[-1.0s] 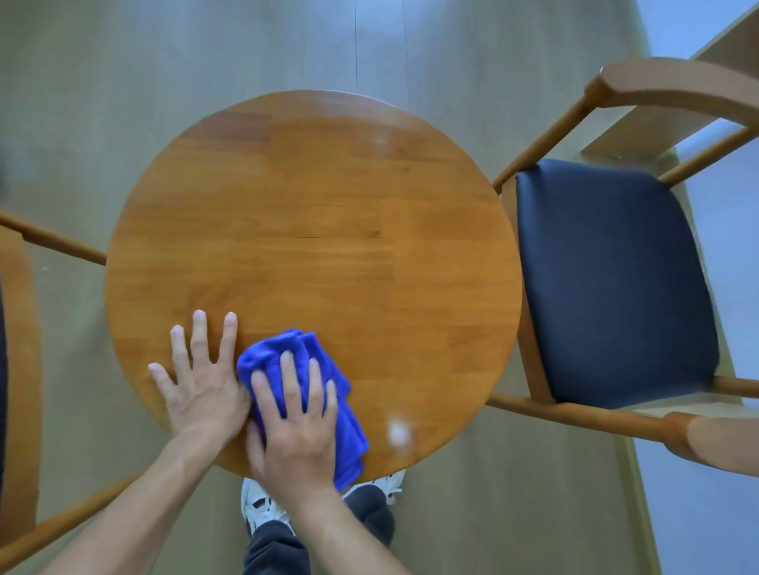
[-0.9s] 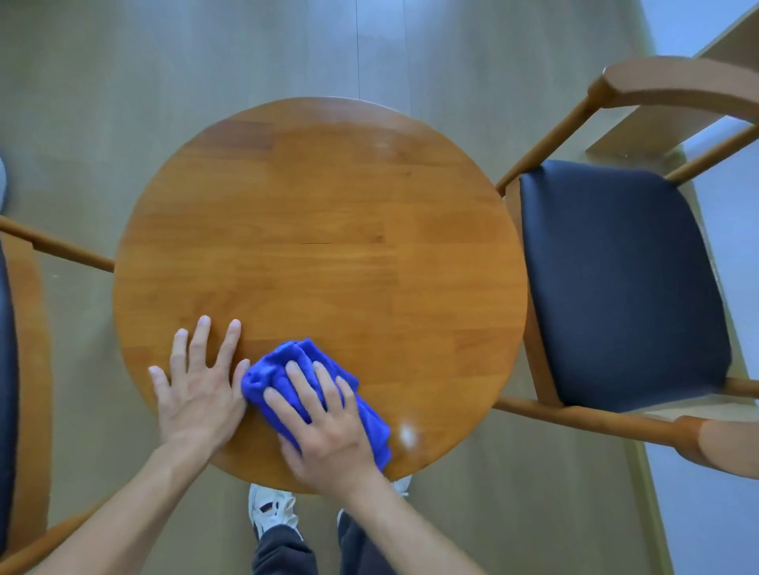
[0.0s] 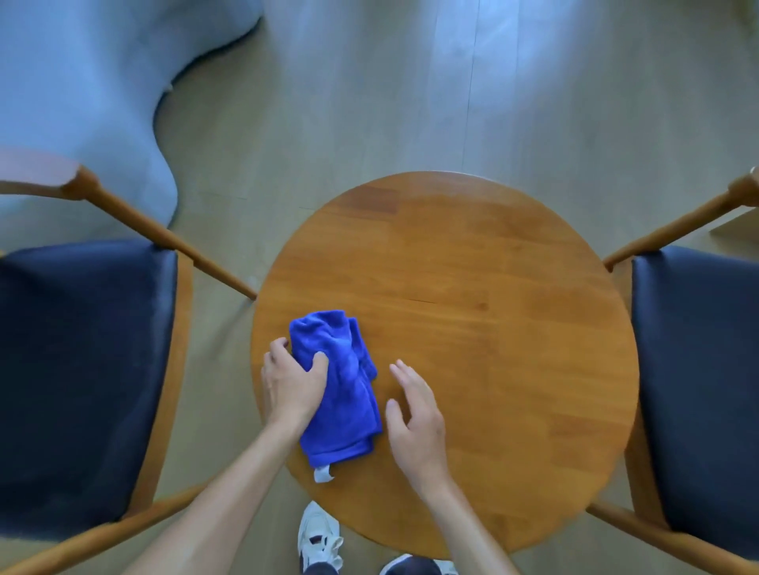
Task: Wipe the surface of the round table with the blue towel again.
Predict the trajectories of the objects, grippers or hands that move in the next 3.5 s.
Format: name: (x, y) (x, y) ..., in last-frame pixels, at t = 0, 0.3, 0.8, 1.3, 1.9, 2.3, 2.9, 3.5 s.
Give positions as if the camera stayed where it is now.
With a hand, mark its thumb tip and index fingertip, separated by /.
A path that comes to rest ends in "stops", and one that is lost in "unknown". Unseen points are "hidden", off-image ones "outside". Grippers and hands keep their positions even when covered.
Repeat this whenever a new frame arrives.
blue towel: (336, 388) (341, 388) (350, 381) hidden hidden hidden (634, 487) (437, 381)
left hand: (321, 351)/(289, 342) (338, 351)/(308, 340) (373, 368)/(356, 273) unknown
right hand: (397, 403)/(391, 366) (394, 382)/(389, 352) (402, 336)/(399, 334) unknown

